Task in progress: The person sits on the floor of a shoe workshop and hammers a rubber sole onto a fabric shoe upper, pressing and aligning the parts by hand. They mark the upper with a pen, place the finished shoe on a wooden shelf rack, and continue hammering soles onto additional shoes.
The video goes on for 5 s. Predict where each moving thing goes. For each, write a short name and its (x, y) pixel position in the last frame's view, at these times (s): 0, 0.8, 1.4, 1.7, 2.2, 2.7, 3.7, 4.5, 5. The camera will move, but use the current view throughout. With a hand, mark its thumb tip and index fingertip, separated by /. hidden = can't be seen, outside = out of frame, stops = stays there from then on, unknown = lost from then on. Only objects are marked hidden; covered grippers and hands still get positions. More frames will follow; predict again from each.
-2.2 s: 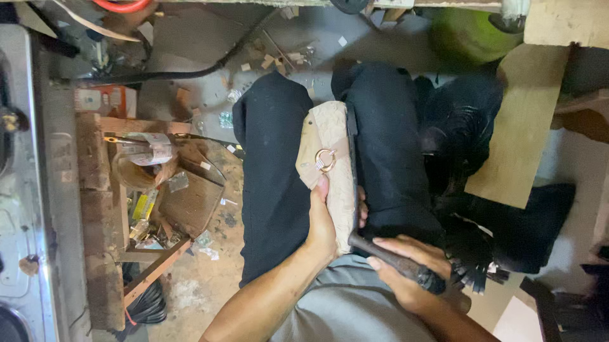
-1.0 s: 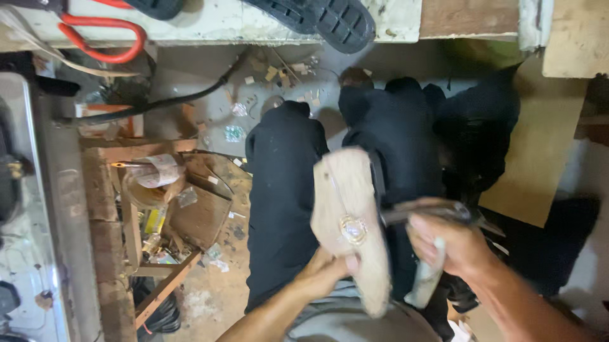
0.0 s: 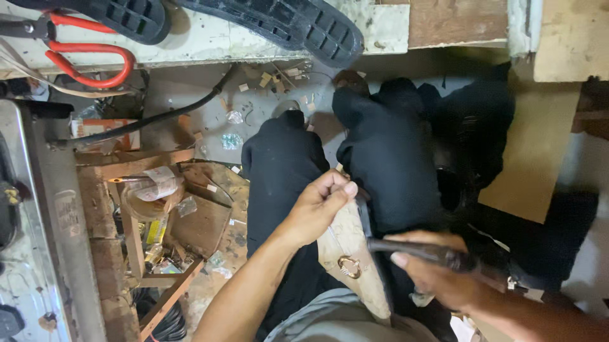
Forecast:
cobbler's hammer with white wrapped handle: (433, 255) (447, 193) (436, 210) (445, 292) outside (408, 315) (441, 284) (428, 252) (428, 242)
beige buckled shoe with black sole: (352, 252) (354, 239) (344, 242) (344, 304) outside (336, 339) (339, 215) (341, 214) (344, 208)
left hand: (350, 186)/(349, 193) (360, 178)/(348, 191) (340, 171)/(350, 180) (354, 272)/(342, 271) (352, 336)/(342, 332) (282, 311)/(337, 296) (341, 240)/(344, 215) (346, 251)/(347, 225) (354, 246)/(352, 222)
right hand: (397, 249)/(387, 233) (403, 212)/(390, 209) (403, 215)/(381, 198) (404, 297)/(388, 264) outside/(391, 323) outside/(382, 281) (408, 282)/(402, 259) (396, 265)/(411, 277) (395, 247)/(408, 263)

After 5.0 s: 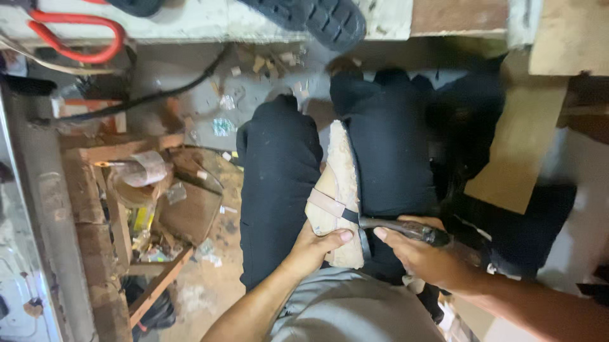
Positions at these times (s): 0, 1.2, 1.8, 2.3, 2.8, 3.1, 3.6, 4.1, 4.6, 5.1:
cobbler's hammer with white wrapped handle: (419, 232) (364, 196) (425, 284) outside (399, 223) (398, 206) (501, 302) (436, 174) (517, 275) (398, 224)
beige buckled shoe with black sole: (338, 198) (336, 169) (338, 168) (343, 167) (341, 168) (338, 157) (348, 155) stops
left hand: (347, 234)/(345, 211) (293, 175)/(282, 162) (291, 163)/(284, 152) (289, 166)/(284, 156) (320, 198)/(308, 144) (318, 193)/(307, 147) (335, 176)/(332, 133) (329, 184)/(327, 138) (328, 177)/(329, 139) (331, 180)/(328, 150)
right hand: (387, 236)/(399, 252) (378, 212)/(383, 196) (387, 273)/(385, 247) outside/(439, 330) (386, 227)/(400, 194) (386, 218)/(396, 206) (411, 238)/(416, 237) (412, 193)/(427, 190) (451, 250)/(455, 227) (388, 225)/(402, 208)

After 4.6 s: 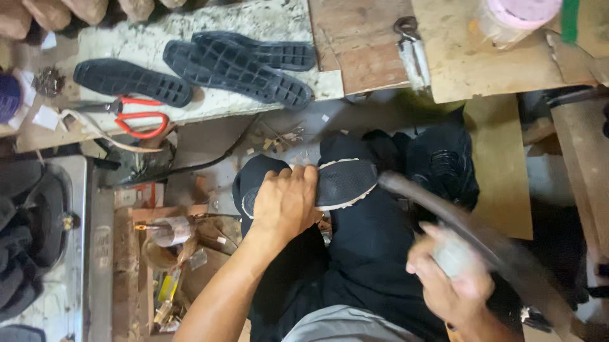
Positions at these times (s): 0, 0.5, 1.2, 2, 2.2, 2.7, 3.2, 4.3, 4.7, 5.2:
cobbler's hammer with white wrapped handle: (457, 242) (369, 236) (508, 249) (394, 207) (441, 258) (352, 219) (376, 67) stops
beige buckled shoe with black sole: (324, 186) (323, 184) (325, 189) (317, 178) (316, 178) (320, 177) (318, 177) (300, 194) (307, 203) (307, 206)
left hand: (314, 206)/(308, 172) (317, 209)/(308, 181) (309, 196)/(309, 171) (307, 205)/(297, 172) (310, 203)/(301, 171) (316, 205)/(305, 168) (315, 205)/(307, 150) (264, 178)/(309, 167) (278, 186)/(314, 176) (279, 188)/(317, 181)
right hand: (419, 246)/(421, 227) (375, 245)/(385, 228) (434, 234)/(444, 208) (388, 232)/(399, 223) (395, 242)/(403, 216) (371, 237)/(377, 215) (394, 99)/(400, 64) (322, 243)/(330, 191) (315, 246)/(325, 190) (314, 254)/(323, 194)

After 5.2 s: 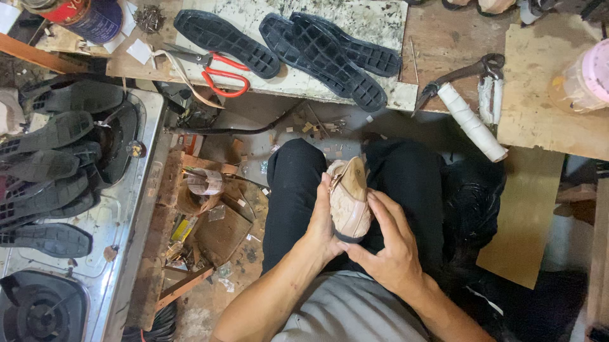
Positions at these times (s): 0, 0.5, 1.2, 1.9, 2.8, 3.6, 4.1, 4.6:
beige buckled shoe with black sole: (349, 199) (345, 186) outside outside outside outside hidden hidden
beige fabric shoe upper on a last: hidden hidden outside outside outside (300, 74) (350, 222) (355, 235)
left hand: (323, 176)/(358, 180) (322, 173)/(358, 174) (330, 179)/(333, 168) (336, 167)/(337, 159) outside (254, 128)/(227, 95) (316, 211)/(338, 193) (342, 231)/(345, 201)
right hand: (346, 243)/(373, 195) (345, 245)/(380, 192) (395, 91)/(458, 16) outside (373, 192)/(373, 177) (372, 181)/(382, 150) (361, 209)/(367, 173) (360, 221)/(361, 188)

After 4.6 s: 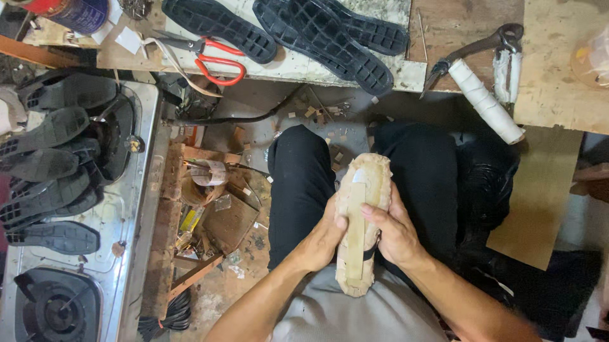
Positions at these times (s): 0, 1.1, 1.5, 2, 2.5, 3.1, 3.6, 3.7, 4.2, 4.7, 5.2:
beige fabric shoe upper on a last: (362, 223) (360, 240) (359, 234) (328, 196) (324, 196) (318, 211) (315, 210) (315, 212) (349, 218) (347, 236) (351, 215)
black rubber sole: hidden hidden hidden hidden hidden (301, 40) (284, 79) (344, 128) (423, 183) (391, 242) (368, 249)
left hand: (348, 220)/(350, 189) (345, 198)/(366, 197) (347, 185)/(368, 183) (293, 139)/(321, 140) (282, 153)/(309, 150) (297, 160)/(315, 158) (295, 160)/(312, 158) (294, 162)/(313, 159) (314, 171)/(331, 168) (303, 208)/(341, 182) (324, 236)/(357, 196)
right hand: (366, 210)/(367, 175) (383, 198)/(354, 182) (378, 181)/(354, 169) (367, 226)/(356, 204) (342, 253)/(347, 203) (280, 83)/(276, 48) (339, 92)/(336, 69) (401, 142)/(400, 122) (439, 212)/(457, 190) (404, 255)/(396, 244) (382, 262)/(376, 254)

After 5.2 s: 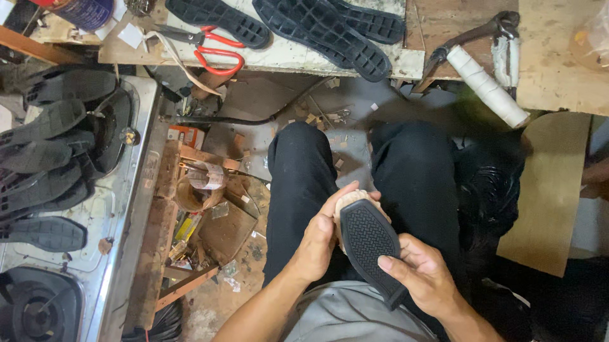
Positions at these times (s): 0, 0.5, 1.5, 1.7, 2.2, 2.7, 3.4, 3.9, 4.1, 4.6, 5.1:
beige fabric shoe upper on a last: (350, 201) (352, 211) (345, 255) (346, 259) (356, 258) (353, 244) (372, 179) (373, 178) (371, 199) (348, 213) (330, 238)
black rubber sole: (369, 247) (364, 256) (329, 276) (336, 285) (349, 281) (345, 271) (372, 228) (370, 225) (372, 236) (354, 239) (330, 258)
left hand: (321, 220)/(357, 184) (344, 224)/(353, 204) (302, 251)/(293, 244) (308, 260)/(297, 249) (333, 273)/(331, 250) (330, 261)/(325, 244) (376, 212)/(368, 160) (377, 204)/(374, 168) (377, 217)/(375, 187) (349, 231)/(346, 196) (318, 263)/(320, 232)
right hand: (385, 260)/(378, 253) (378, 271)/(373, 264) (362, 295)/(364, 289) (377, 299)/(378, 293) (376, 289)/(384, 286) (384, 265)/(388, 243) (387, 217)/(394, 196) (390, 212)/(396, 198) (388, 233)/(396, 219) (363, 250)/(377, 234) (339, 272)/(353, 256)

